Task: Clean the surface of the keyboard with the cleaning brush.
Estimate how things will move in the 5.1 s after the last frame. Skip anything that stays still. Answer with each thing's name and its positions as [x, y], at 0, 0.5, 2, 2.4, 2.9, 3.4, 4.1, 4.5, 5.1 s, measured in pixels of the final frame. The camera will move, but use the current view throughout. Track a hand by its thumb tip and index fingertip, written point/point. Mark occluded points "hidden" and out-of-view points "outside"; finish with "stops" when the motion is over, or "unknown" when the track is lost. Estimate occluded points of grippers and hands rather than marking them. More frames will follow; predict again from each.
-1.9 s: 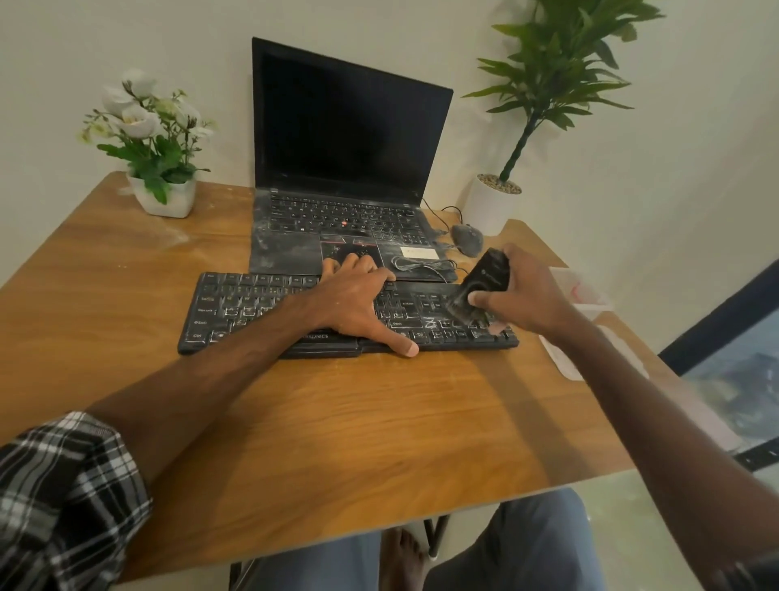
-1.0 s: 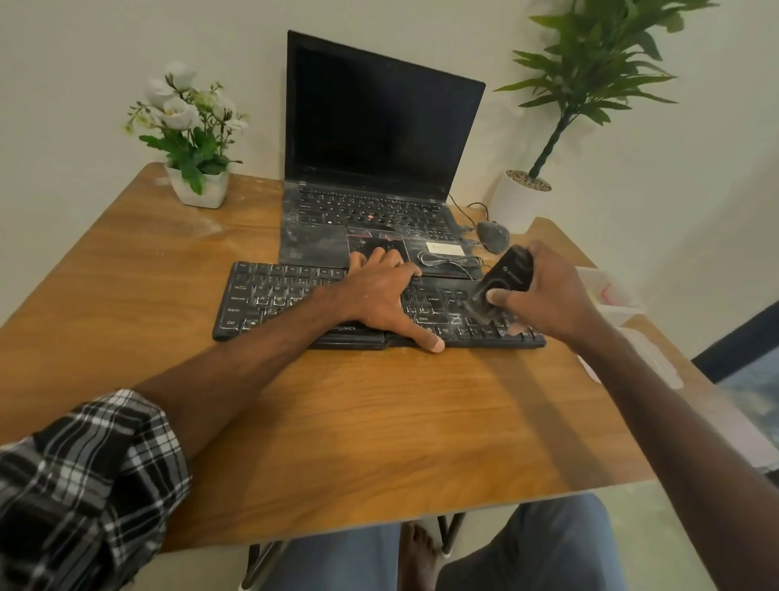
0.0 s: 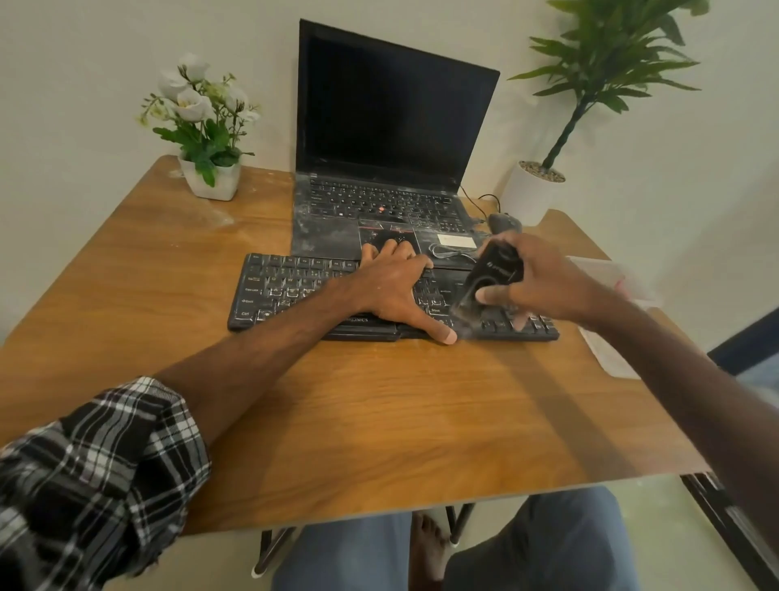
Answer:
black cleaning brush: [487, 279] [488, 281] [452, 275] [481, 271] [474, 268] [459, 270] [422, 271] [413, 270] [384, 269]
left hand: [450, 340]/[428, 268] [451, 339]/[428, 267] [307, 340]/[302, 255] stops
right hand: [484, 299]/[488, 254] [482, 301]/[494, 261] [440, 297]/[445, 254] [470, 286]/[493, 242] [461, 275]/[492, 237] [445, 277]/[477, 245] [410, 290]/[434, 247] [400, 280]/[431, 242] [373, 279]/[395, 243]

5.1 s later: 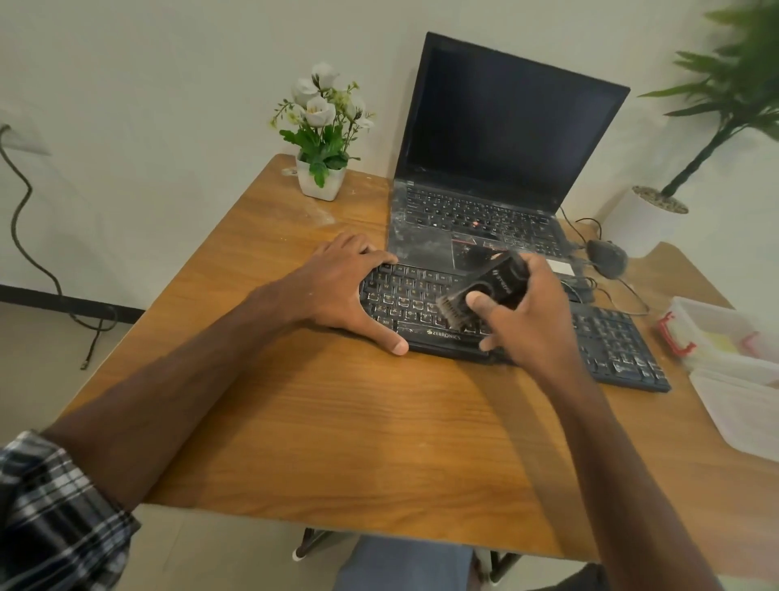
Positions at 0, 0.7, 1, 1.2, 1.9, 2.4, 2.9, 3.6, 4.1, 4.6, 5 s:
black cleaning brush: [486, 288] [481, 288] [469, 273] [500, 284] [477, 262] [450, 275] [362, 263] [381, 261] [420, 262] [374, 256] [361, 261]
left hand: [400, 348]/[398, 259] [402, 347]/[398, 259] [400, 348]/[398, 259] [399, 347]/[398, 260] [398, 346]/[397, 259] [357, 344]/[360, 252] [362, 342]/[361, 261] [358, 344]/[360, 256] [357, 348]/[360, 253] [359, 344]/[359, 253] [358, 340]/[360, 259]
right hand: [472, 296]/[500, 263] [466, 311]/[491, 264] [456, 288]/[479, 248] [484, 298]/[507, 256] [467, 281]/[483, 237] [438, 299]/[448, 254] [353, 283]/[363, 240] [373, 284]/[379, 238] [411, 283]/[420, 239] [363, 271]/[381, 231] [354, 281]/[361, 237]

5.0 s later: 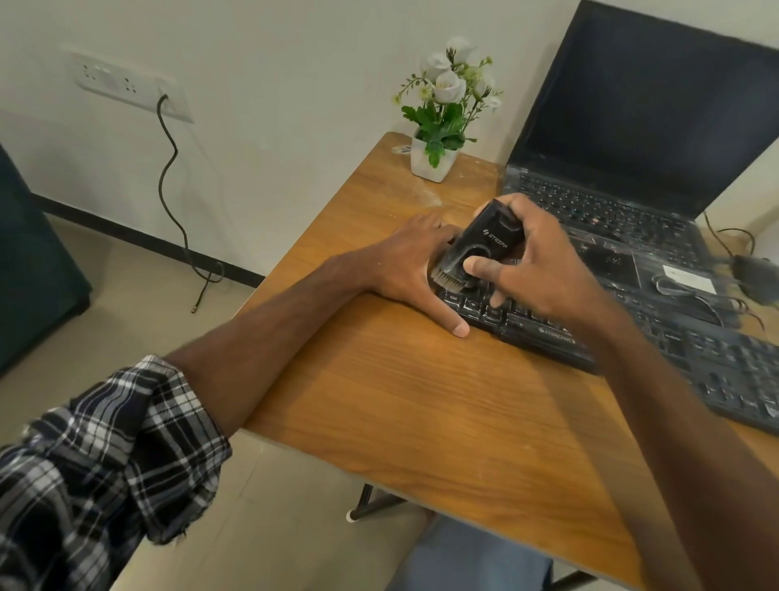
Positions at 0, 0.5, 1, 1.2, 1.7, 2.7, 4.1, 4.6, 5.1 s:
black cleaning brush: [480, 245] [479, 240] [536, 263] [489, 239] [539, 266] [543, 270] [600, 295] [644, 304] [678, 314]
right hand: [469, 265]/[483, 220] [471, 262]/[482, 212] [528, 285]/[507, 232] [484, 264]/[480, 208] [533, 288]/[520, 240] [530, 294]/[537, 242] [591, 324]/[586, 272] [635, 331]/[632, 281] [674, 339]/[670, 289]

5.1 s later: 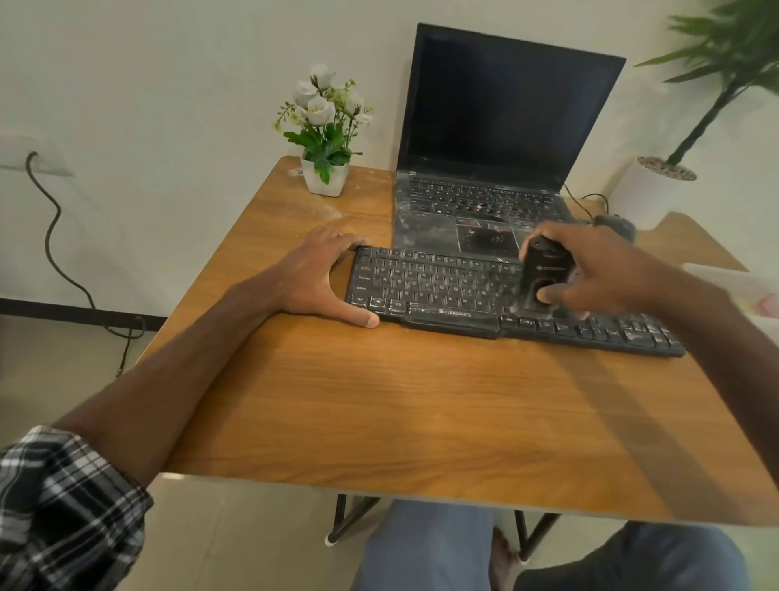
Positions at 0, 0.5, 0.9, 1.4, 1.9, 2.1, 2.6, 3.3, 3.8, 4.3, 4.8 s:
black cleaning brush: [543, 274] [568, 268] [598, 278] [593, 280] [658, 268] [653, 293] [675, 294] [706, 297] [698, 273] [679, 289] [667, 284]
left hand: [375, 320]/[369, 241] [372, 318]/[368, 240] [377, 323]/[366, 237] [545, 338]/[527, 266] stops
right hand: [545, 296]/[533, 255] [567, 294]/[557, 249] [594, 300]/[581, 255] [585, 300]/[577, 258] [655, 294]/[648, 249] [652, 315]/[644, 274] [675, 317]/[667, 274] [696, 319]/[708, 281] [682, 294]/[700, 255] [678, 311]/[675, 266] [657, 306]/[660, 260]

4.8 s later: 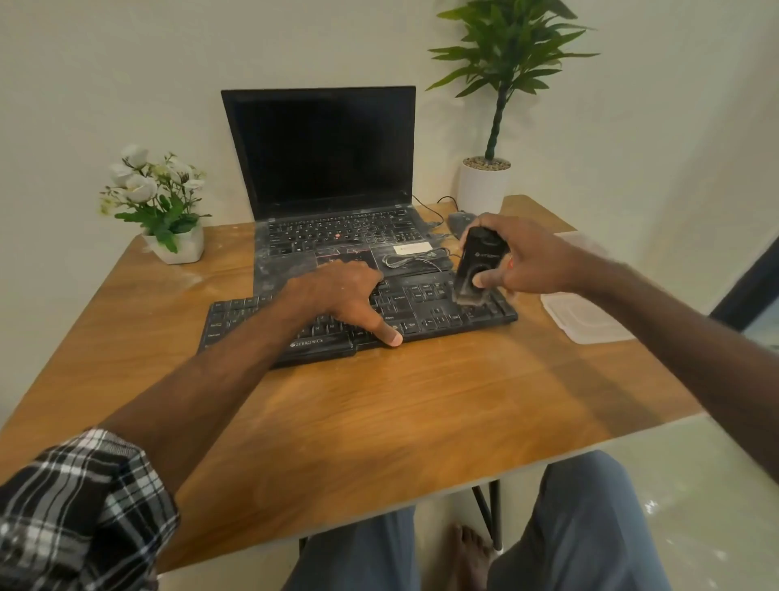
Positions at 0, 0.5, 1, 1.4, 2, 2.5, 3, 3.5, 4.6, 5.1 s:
black cleaning brush: [478, 264] [471, 279] [480, 282] [500, 270] [474, 277] [436, 293] [429, 289] [403, 298] [390, 291] [397, 311]
left hand: [397, 342]/[378, 281] [398, 344]/[378, 282] [394, 343]/[377, 273] [373, 351]/[352, 276] [371, 346]/[343, 276] stops
right hand: [478, 285]/[466, 246] [473, 300]/[470, 266] [468, 299]/[479, 256] [485, 285]/[503, 245] [461, 289]/[479, 252] [427, 312]/[439, 277] [420, 301]/[437, 267] [395, 315]/[406, 275] [384, 311]/[390, 269] [388, 326]/[394, 283]

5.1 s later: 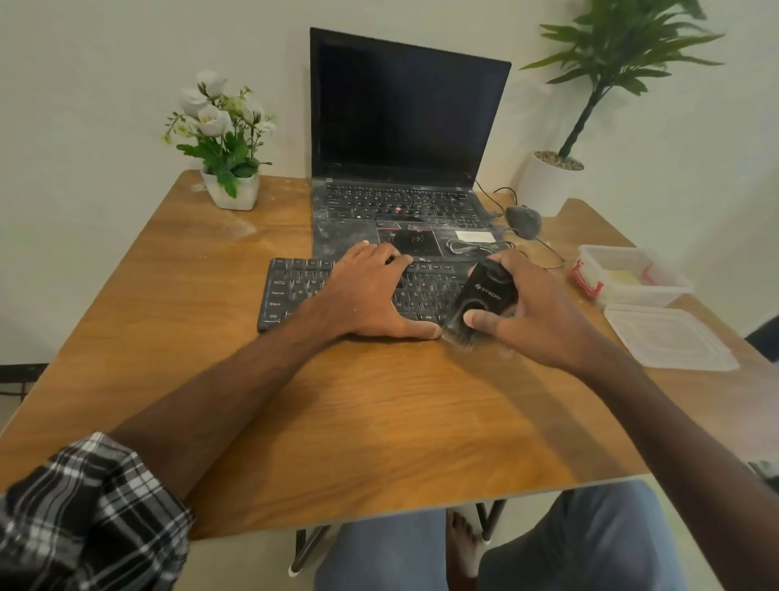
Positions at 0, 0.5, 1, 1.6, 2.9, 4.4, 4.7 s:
black cleaning brush: [480, 301] [466, 292] [466, 283] [467, 281] [410, 291] [353, 270] [353, 264]
left hand: [438, 333]/[406, 256] [434, 339]/[405, 256] [423, 350]/[408, 251] [302, 347]/[278, 253] [307, 341]/[277, 258] stops
right hand: [467, 314]/[481, 271] [458, 307]/[465, 266] [452, 298]/[469, 249] [457, 296]/[481, 240] [396, 316]/[411, 256] [340, 287]/[351, 231] [341, 279]/[353, 229]

